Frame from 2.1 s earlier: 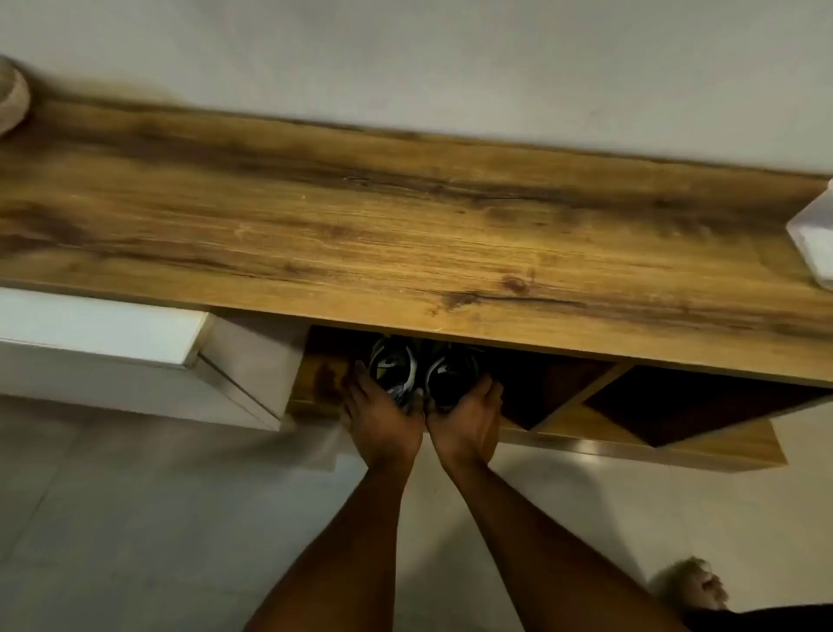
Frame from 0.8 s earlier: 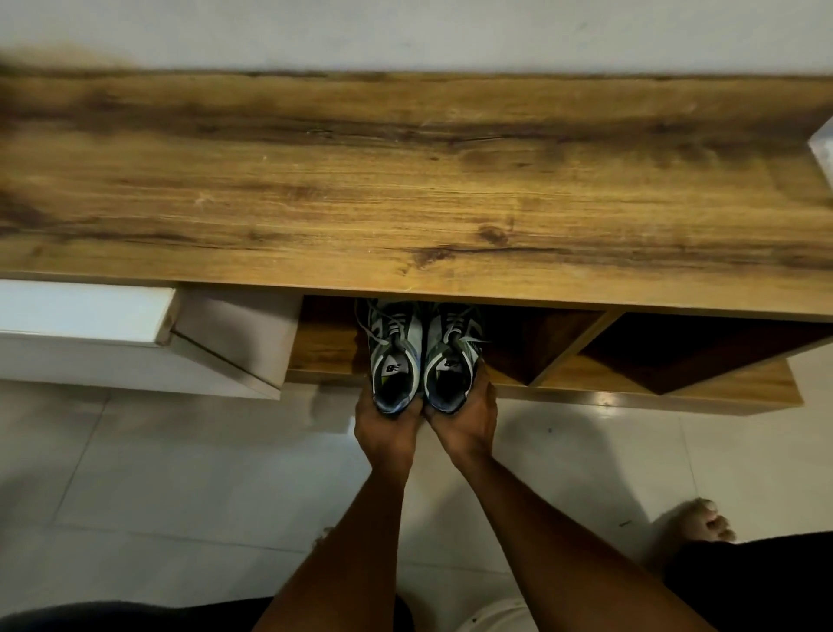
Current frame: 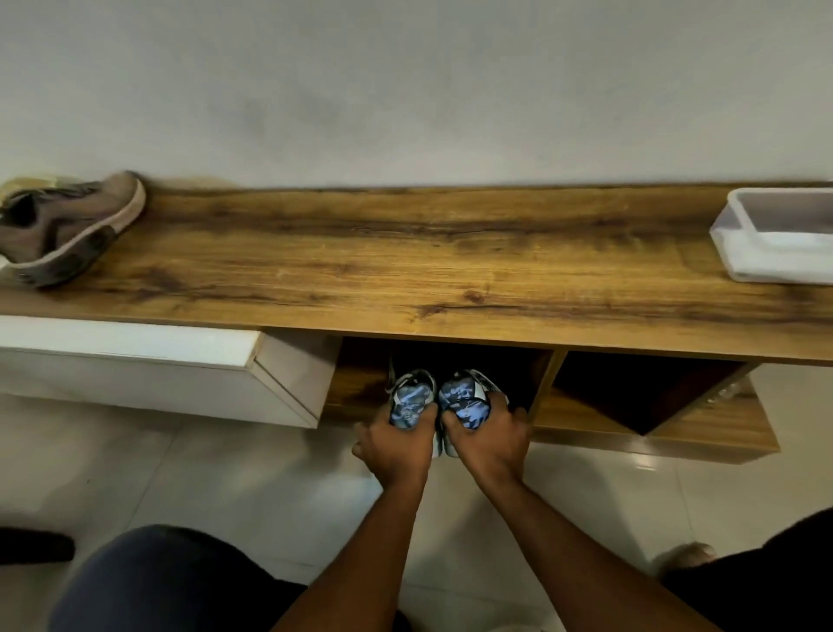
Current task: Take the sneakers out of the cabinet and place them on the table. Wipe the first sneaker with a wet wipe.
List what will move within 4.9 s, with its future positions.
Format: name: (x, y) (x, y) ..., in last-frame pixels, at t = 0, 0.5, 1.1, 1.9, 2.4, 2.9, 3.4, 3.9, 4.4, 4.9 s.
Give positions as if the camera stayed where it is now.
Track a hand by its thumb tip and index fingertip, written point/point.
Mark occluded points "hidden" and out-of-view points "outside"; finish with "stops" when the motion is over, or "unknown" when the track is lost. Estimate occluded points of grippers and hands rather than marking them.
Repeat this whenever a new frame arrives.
mint green and blue sneaker: (413, 404) (423, 436) (454, 432) (545, 226) (536, 238) (538, 236) (537, 228) stops
mint green and blue sneaker: (466, 404) (500, 424) (595, 400) (628, 230) (609, 244) (619, 238) (631, 255) stops
left hand: (434, 402)/(406, 404) (450, 441)/(400, 442) (577, 512)/(449, 450) (602, 235)/(548, 210) (579, 273)/(529, 240) (600, 262)/(530, 223) (605, 236)/(559, 195) (751, 186)/(726, 154) (774, 215)/(786, 203) (770, 214)/(779, 208)
right hand: (445, 410)/(487, 394) (485, 451)/(530, 417) (636, 502)/(689, 388) (628, 232)/(673, 207) (606, 289)/(661, 241) (617, 249)/(673, 199) (641, 181)/(660, 182) (777, 202)/(797, 198) (805, 242)/(820, 215) (814, 228)/(825, 211)

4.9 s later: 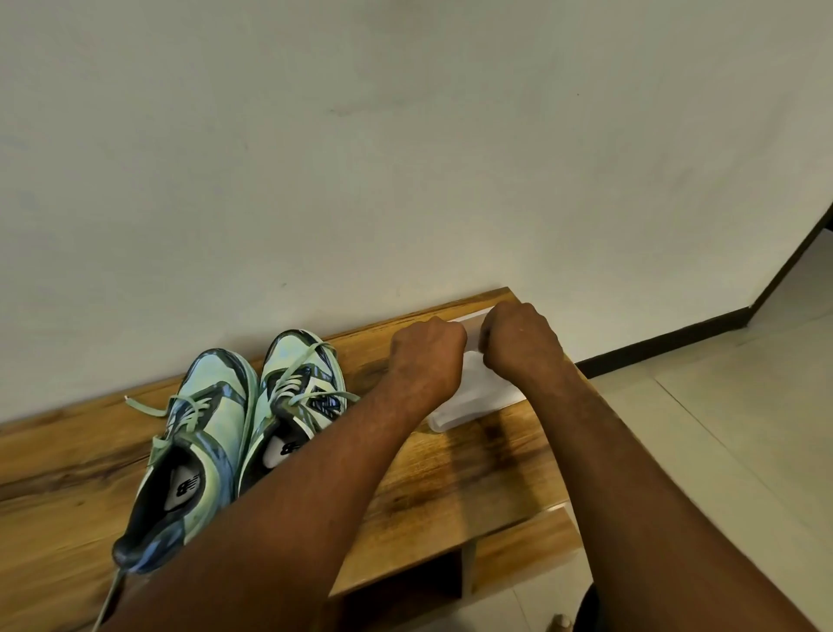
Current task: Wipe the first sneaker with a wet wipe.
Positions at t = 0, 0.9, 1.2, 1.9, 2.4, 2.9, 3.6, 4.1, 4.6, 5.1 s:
mint green and blue sneaker: (294, 401) (294, 401) (294, 401) (294, 401) (294, 401) (294, 401) (303, 429) (283, 430) (208, 454) (281, 446)
white wet wipe: hidden (469, 354) (460, 342) (388, 351) (325, 373) (271, 390) (357, 394) (342, 414) (312, 424) (306, 422)
left hand: (441, 353)/(450, 341) (450, 325)/(448, 319) (452, 302)/(448, 299) (369, 360)/(365, 330) (300, 384)/(289, 362) (253, 372)/(242, 361) (337, 480)/(256, 404) (272, 482)/(251, 439) (187, 513)/(173, 467) (233, 502)/(225, 433)
right hand: (488, 349)/(492, 330) (488, 344)/(485, 327) (472, 326)/(486, 325) (383, 325)/(377, 317) (335, 334)/(322, 322) (257, 372)/(259, 350) (344, 376)/(341, 360) (331, 394)/(325, 382) (296, 405)/(294, 390) (305, 410)/(298, 393)

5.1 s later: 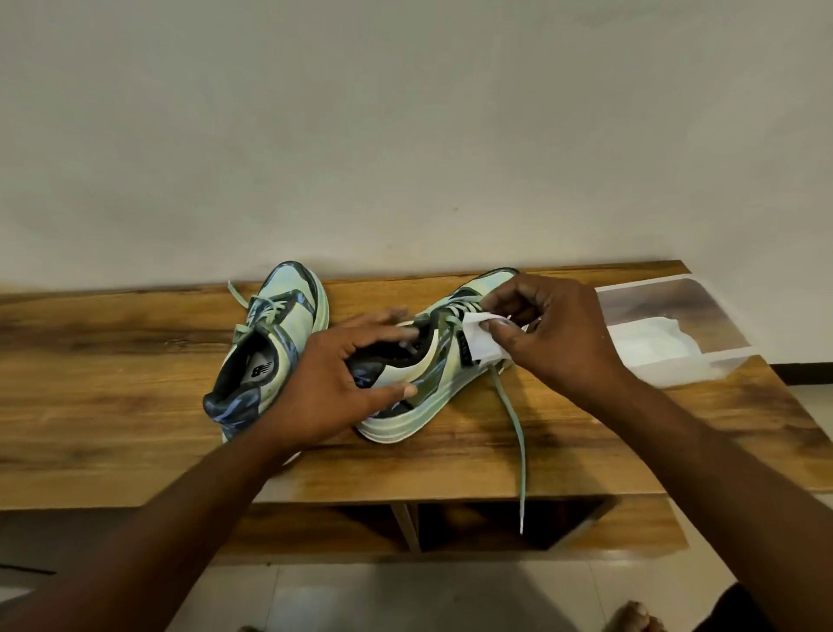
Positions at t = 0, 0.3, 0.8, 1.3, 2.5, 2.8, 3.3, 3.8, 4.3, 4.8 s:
mint green and blue sneaker: (436, 358) (434, 337) (446, 344) (444, 334) (445, 335) (447, 335) (444, 336) (448, 328) (463, 315) (470, 316)
white wet wipe: (484, 337) (465, 336) (452, 334) (430, 329) (436, 320) (410, 322) (424, 307) (401, 322) (400, 317) (381, 295)
left hand: (411, 390)/(412, 328) (403, 341)/(372, 303) (395, 324)/(388, 326) (382, 311)/(385, 321) (380, 312)/(390, 318) (381, 309)/(390, 316) (377, 310)/(390, 314) (392, 322)/(377, 311) (399, 369)/(345, 274) (407, 377)/(356, 284)
right hand: (484, 326)/(483, 308) (473, 325)/(471, 309) (438, 337)/(445, 318) (426, 328)/(430, 310) (447, 313)/(437, 295) (421, 326)/(410, 310) (426, 305)/(420, 293) (412, 326)/(402, 311) (403, 319)/(395, 306) (384, 300)/(377, 283)

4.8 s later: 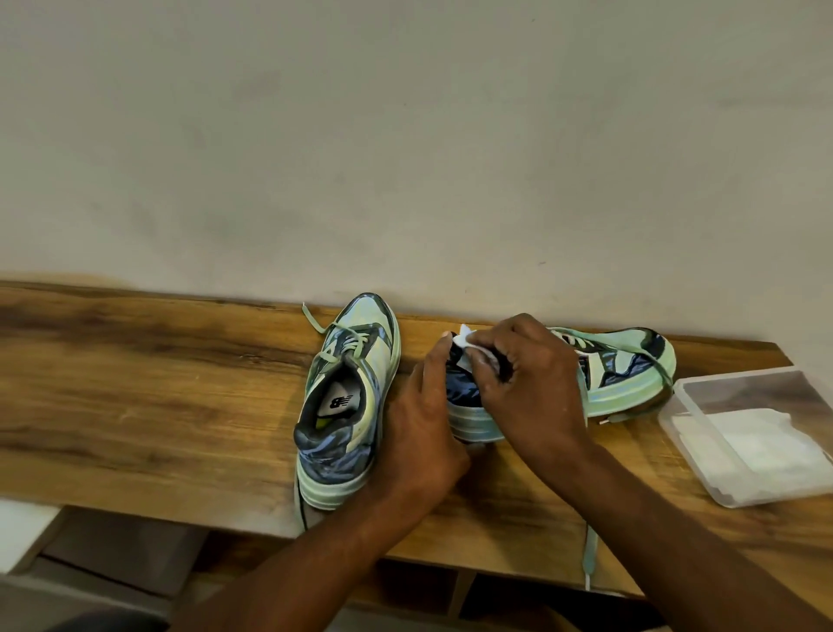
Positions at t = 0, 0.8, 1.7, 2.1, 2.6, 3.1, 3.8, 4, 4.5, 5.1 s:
white wet wipe: (474, 347) (475, 350) (522, 358) (483, 375) (483, 382) (509, 367) (514, 358) (510, 365) (535, 348) (531, 345)
left hand: (484, 433)/(446, 331) (491, 432)/(451, 335) (491, 439)/(453, 331) (495, 416)/(458, 331) (495, 422)/(461, 332) (496, 434)/(464, 333) (497, 441)/(455, 332) (495, 436)/(459, 332) (492, 442)/(458, 333) (500, 441)/(459, 332)
right hand: (476, 352)/(471, 334) (479, 364)/(469, 343) (541, 366)/(522, 351) (501, 399)/(483, 378) (505, 411)/(486, 384) (526, 384)/(507, 365) (527, 373)/(515, 354) (528, 378)/(508, 357) (550, 360)/(534, 345) (543, 363)/(530, 348)

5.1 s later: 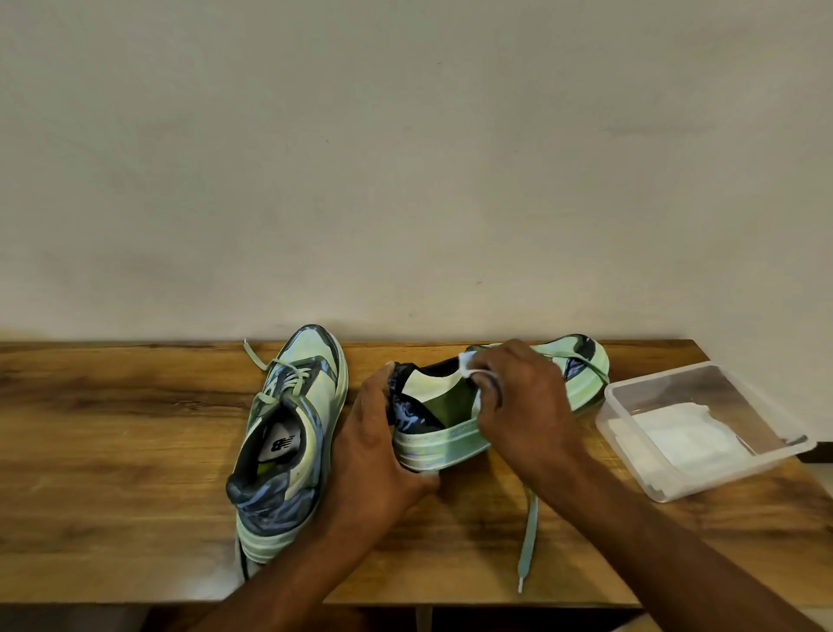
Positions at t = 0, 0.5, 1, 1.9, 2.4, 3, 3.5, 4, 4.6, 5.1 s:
mint green and blue sneaker: (488, 399) (492, 403) (491, 407) (486, 385) (490, 382) (489, 383) (486, 389) (485, 392) (494, 384) (494, 386)
white wet wipe: (471, 367) (497, 357) (478, 369) (450, 397) (443, 402) (450, 391) (476, 372) (479, 357) (420, 392) (410, 396)
left hand: (449, 467)/(400, 361) (445, 476)/(401, 365) (448, 483)/(407, 372) (447, 458)/(404, 362) (452, 449)/(405, 360) (444, 458)/(403, 359) (444, 468)/(405, 362) (444, 469)/(406, 363) (431, 443)/(403, 360) (431, 435)/(407, 360)
right hand: (485, 384)/(470, 370) (509, 370)/(501, 356) (489, 381)/(477, 372) (463, 416)/(447, 397) (456, 427)/(438, 402) (470, 412)/(453, 402) (489, 383)/(472, 374) (488, 366)/(477, 356) (434, 412)/(418, 392) (431, 416)/(412, 401)

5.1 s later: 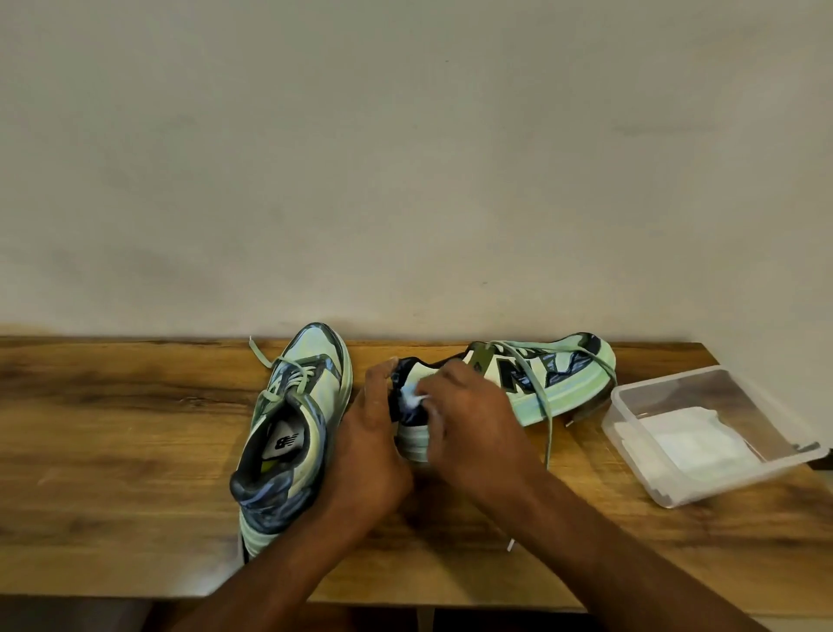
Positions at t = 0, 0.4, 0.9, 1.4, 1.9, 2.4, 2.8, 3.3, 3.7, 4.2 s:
mint green and blue sneaker: (497, 387) (491, 396) (499, 391) (493, 388) (467, 388) (466, 387) (466, 388) (471, 394) (471, 400) (473, 405)
white wet wipe: (413, 396) (526, 368) (521, 389) (514, 394) (464, 403) (481, 394) (459, 407) (474, 409) (476, 410) (483, 413)
left hand: (433, 436)/(409, 359) (466, 479)/(410, 363) (498, 446)/(408, 348) (486, 439)/(390, 354) (464, 434)/(365, 372) (466, 433)/(367, 367) (463, 432)/(369, 369) (463, 451)/(371, 361) (464, 457)/(374, 360) (458, 467)/(369, 357)
right hand: (433, 417)/(415, 402) (538, 375)/(526, 366) (513, 393)/(512, 381) (514, 407)/(501, 388) (475, 421)/(457, 404) (485, 416)/(470, 390) (467, 435)/(453, 406) (473, 418)/(459, 404) (474, 420)/(463, 414) (476, 419)/(464, 410)

